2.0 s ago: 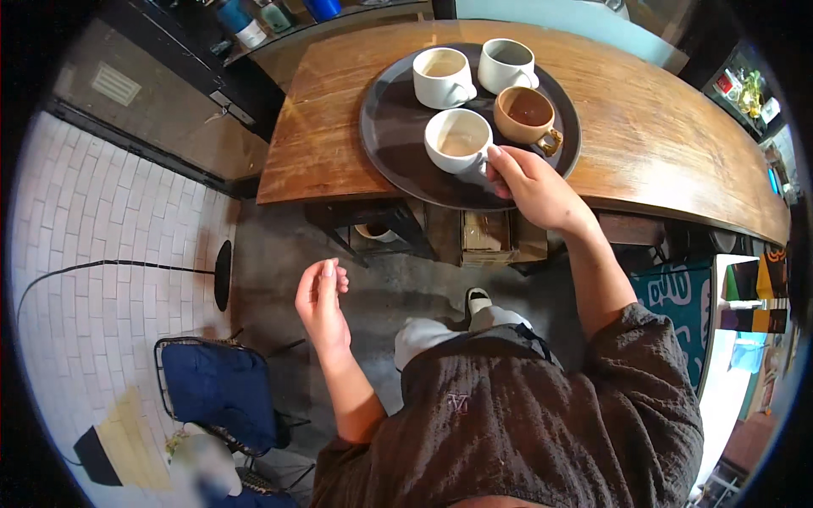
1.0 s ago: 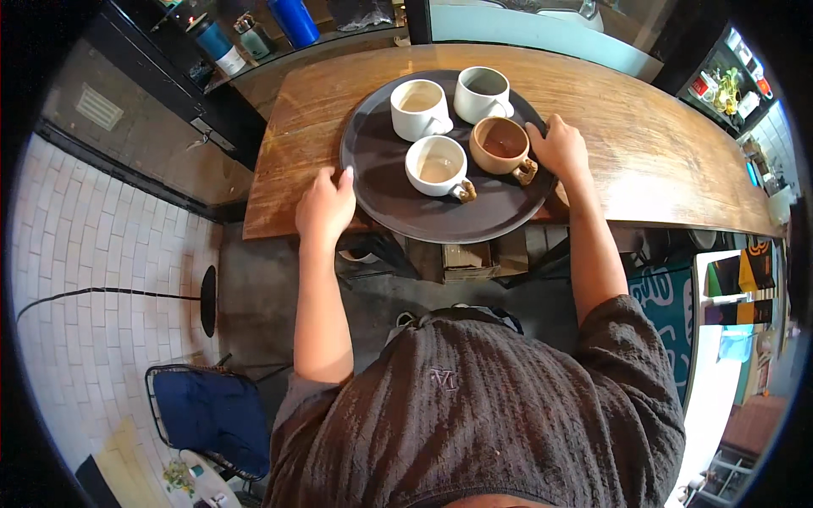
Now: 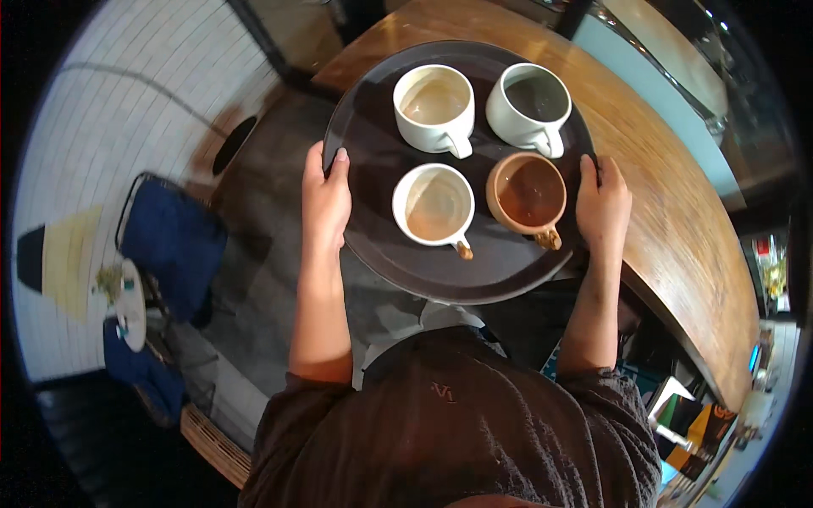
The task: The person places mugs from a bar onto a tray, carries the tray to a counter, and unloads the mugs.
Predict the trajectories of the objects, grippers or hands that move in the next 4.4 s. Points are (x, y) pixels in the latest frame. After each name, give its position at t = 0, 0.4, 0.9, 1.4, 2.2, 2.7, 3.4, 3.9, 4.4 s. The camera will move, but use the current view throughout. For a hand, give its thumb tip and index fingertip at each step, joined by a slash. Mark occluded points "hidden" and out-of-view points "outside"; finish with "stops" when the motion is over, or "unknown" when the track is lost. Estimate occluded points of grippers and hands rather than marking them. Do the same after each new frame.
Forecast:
round dark serving tray: (460, 171) (340, 343) (308, 492) outside outside outside outside outside outside
white cup with wooden handle: (433, 204) (354, 377) (339, 501) outside outside outside outside outside outside
cream mug: (434, 107) (282, 343) outside outside outside outside outside outside outside
white mug with grey interior: (528, 105) (332, 339) outside outside outside outside outside outside outside
brown cup: (526, 193) (382, 406) outside outside outside outside outside outside outside
left hand: (344, 151)/(339, 145) (257, 370)/(252, 356) outside outside outside outside outside outside outside
right hand: (588, 158)/(592, 170) (463, 270)/(465, 267) (291, 443)/(289, 421) (237, 499)/(235, 491) outside outside outside outside outside

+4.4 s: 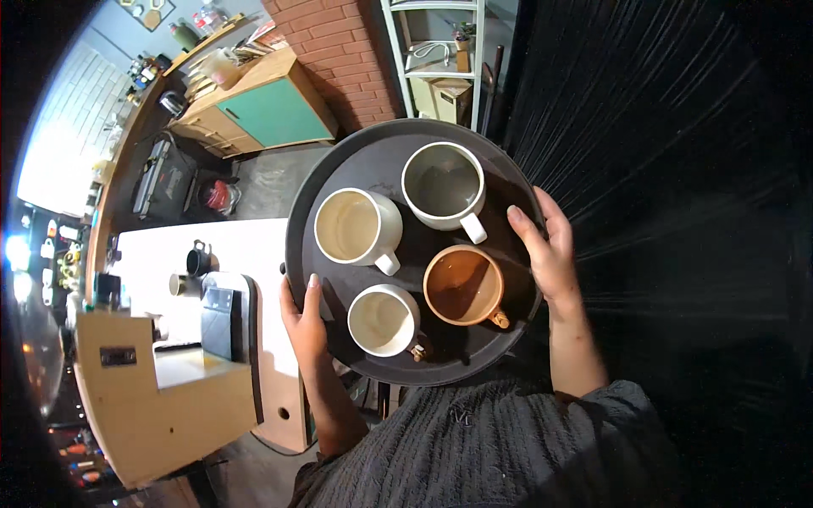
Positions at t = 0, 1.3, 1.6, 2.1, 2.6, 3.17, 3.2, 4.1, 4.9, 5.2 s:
round dark serving tray: (417, 251) (404, 52) (348, 53) (228, 91) (181, 130) (155, 200) (153, 206) (156, 267) stops
white cup with wooden handle: (384, 320) (383, 74) (334, 74) (225, 104) (179, 129) (155, 191) (154, 197) (155, 254) (139, 254) (139, 254)
cream mug: (356, 226) (367, 50) (321, 56) (211, 104) (168, 153) (151, 223) (149, 229) (161, 291) (152, 291) (151, 292)
white mug with grey interior: (443, 185) (416, 1) (349, 7) (214, 54) (159, 105) (129, 185) (127, 191) (131, 271) (120, 268) (120, 268)
brown cup: (464, 286) (439, 63) (382, 52) (254, 74) (194, 110) (158, 177) (156, 183) (148, 252) (135, 252) (135, 252)
left hand: (313, 277)/(302, 267) (328, 82)/(320, 86) (290, 90)/(282, 96) (195, 134)/(192, 143) (165, 172)/(166, 182) (151, 230)/(154, 239) (151, 235)/(154, 244) (174, 290)/(180, 296) (144, 278)/(149, 300) (143, 279)/(149, 298)
right hand: (511, 208)/(508, 190) (460, 22)/(458, 22) (392, 15)/(392, 15) (256, 48)/(254, 50) (189, 96)/(187, 102) (151, 172)/(154, 179) (149, 177)/(153, 184) (138, 260)/(141, 263) (137, 269)/(142, 267) (138, 271)/(144, 266)

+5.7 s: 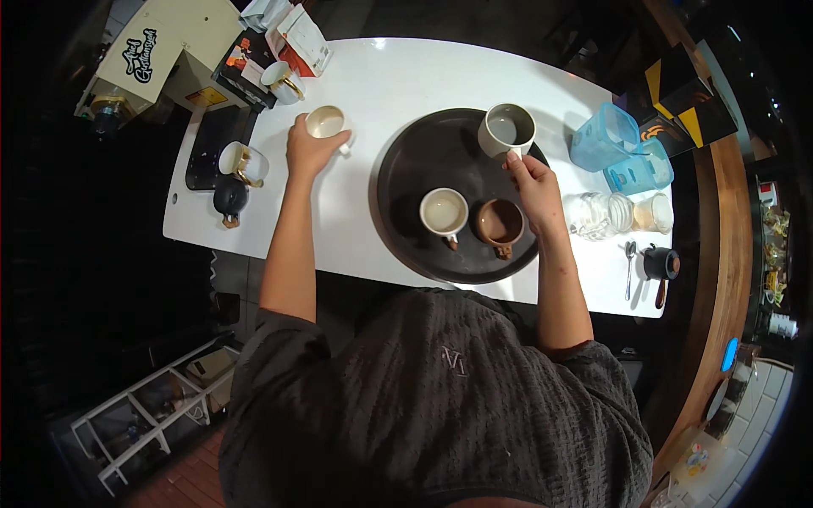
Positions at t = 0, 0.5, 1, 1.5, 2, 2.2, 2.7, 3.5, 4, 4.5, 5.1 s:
white cup with wooden handle: (443, 212) (443, 212) (443, 212) (443, 212) (443, 212) (443, 212) (443, 212) (443, 212) (441, 207) (302, 196) (292, 166)
cream mug: (327, 126) (289, 117) (275, 111) (267, 113) (262, 119) stops
white mug with grey interior: (507, 131) (452, 130) (444, 122) (425, 119) (339, 117) (320, 116) (302, 112) stops
brown cup: (499, 222) (499, 222) (499, 222) (499, 222) (499, 222) (499, 222) (499, 222) (499, 222) (499, 221) (425, 171) (372, 159)
left hand: (348, 133)/(314, 119) (306, 118)/(276, 117) (289, 111)/(250, 107) (263, 117)/(250, 107) (240, 194)/(248, 197) (228, 218)/(239, 226) (223, 224)/(229, 230) (395, 206)/(384, 192) (449, 224)/(423, 179) (326, 203)/(284, 177) (310, 177)/(281, 153)
right hand: (509, 155)/(503, 172) (467, 156)/(460, 173) (460, 148)/(455, 165) (438, 139)/(437, 158) (354, 128)/(361, 143) (336, 126)/(342, 141) (316, 123)/(325, 137) (484, 178)/(499, 162) (486, 245)/(502, 191) (426, 197)/(434, 144) (378, 186)/(388, 133)

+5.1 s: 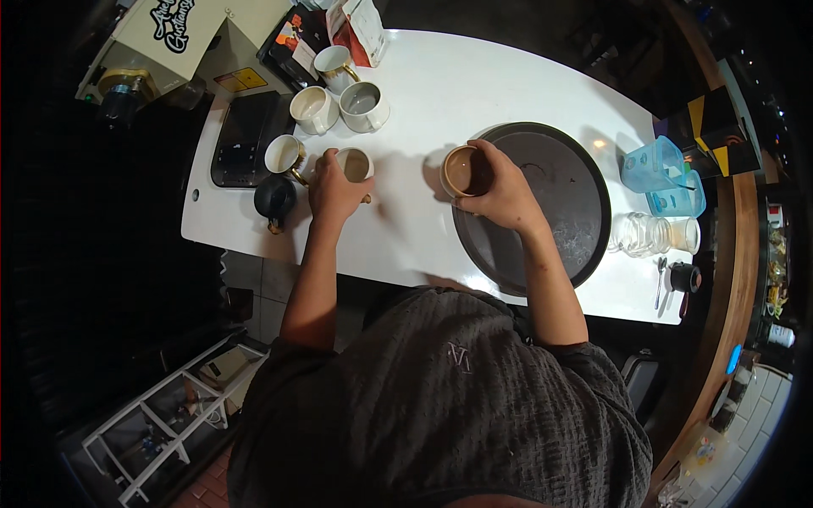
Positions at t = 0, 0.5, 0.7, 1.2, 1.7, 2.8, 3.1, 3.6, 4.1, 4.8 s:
white cup with wooden handle: (353, 166) (344, 149) (344, 142) (339, 146) stops
brown cup: (466, 173) (473, 179) (477, 183) (455, 198) (367, 214) (329, 201) stops
left hand: (372, 179)/(336, 150) (364, 162)/(330, 132) (362, 157)/(330, 126) (353, 171)/(322, 157) (273, 254)/(276, 257) (257, 254)/(263, 265) (256, 257)/(262, 268) (265, 263)/(272, 274) (386, 230)/(382, 237) (438, 251)/(416, 232)
right hand: (464, 200)/(474, 143) (470, 206)/(481, 149) (474, 211)/(484, 152) (452, 225)/(457, 168) (376, 237)/(365, 185) (331, 224)/(337, 169) (334, 224)/(342, 169) (340, 218)/(346, 168) (517, 202)/(536, 184) (585, 246)/(610, 232)

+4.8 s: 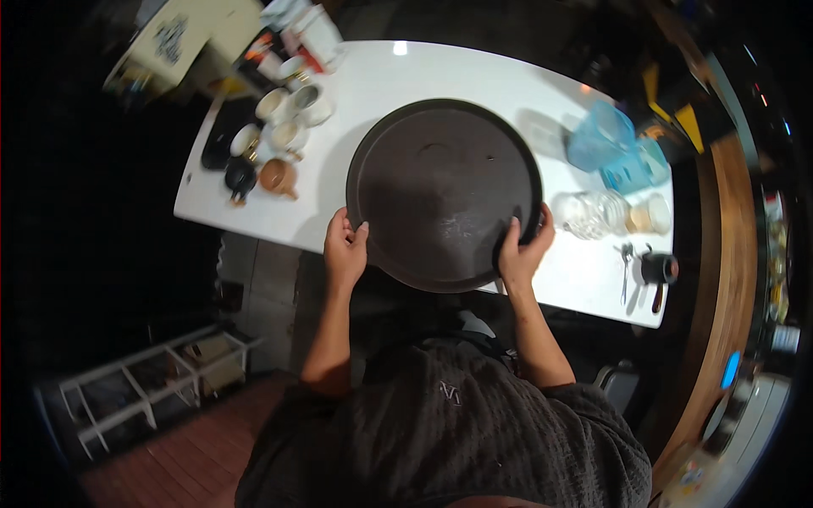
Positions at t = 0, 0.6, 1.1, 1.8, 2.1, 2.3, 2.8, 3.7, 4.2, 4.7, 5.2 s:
round dark serving tray: (443, 196) (203, 383) (211, 434) (287, 470) (300, 474) (303, 473) (302, 479) (300, 498) hidden hidden hidden
left hand: (363, 225)/(346, 209) (228, 437)/(228, 433) (256, 480)/(259, 476) (330, 490)/(352, 483) (337, 489)/(351, 479) (342, 485)/(352, 476) (341, 488)/(347, 480) (428, 458)/(417, 448) (534, 343)/(525, 343) (552, 312)/(545, 316) (550, 358)/(547, 357)
right hand: (514, 221)/(545, 206) (261, 340)/(255, 303) (209, 370)/(200, 360) (258, 426)/(253, 431) (270, 430)/(263, 433) (272, 428)/(266, 434) (274, 438)/(267, 438) (363, 484)/(367, 489) (512, 437)/(520, 439) (615, 412)/(623, 416) (621, 400)/(618, 407)

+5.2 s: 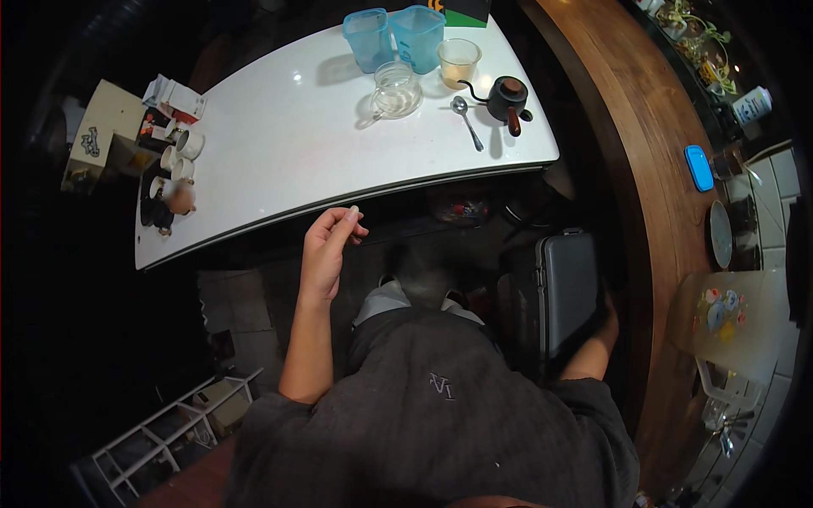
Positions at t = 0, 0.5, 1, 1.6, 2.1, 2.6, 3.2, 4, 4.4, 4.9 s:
left hand: (352, 212)/(360, 216) (354, 240)/(361, 242) unknown
right hand: (600, 280)/(606, 292) (606, 282)/(611, 291) (608, 281)/(615, 286) (529, 262)/(534, 264) (474, 263)/(479, 267) (493, 188)/(499, 190) (491, 145)/(498, 145) (505, 145)/(521, 138) (507, 161)/(527, 152) (508, 147)/(526, 139)

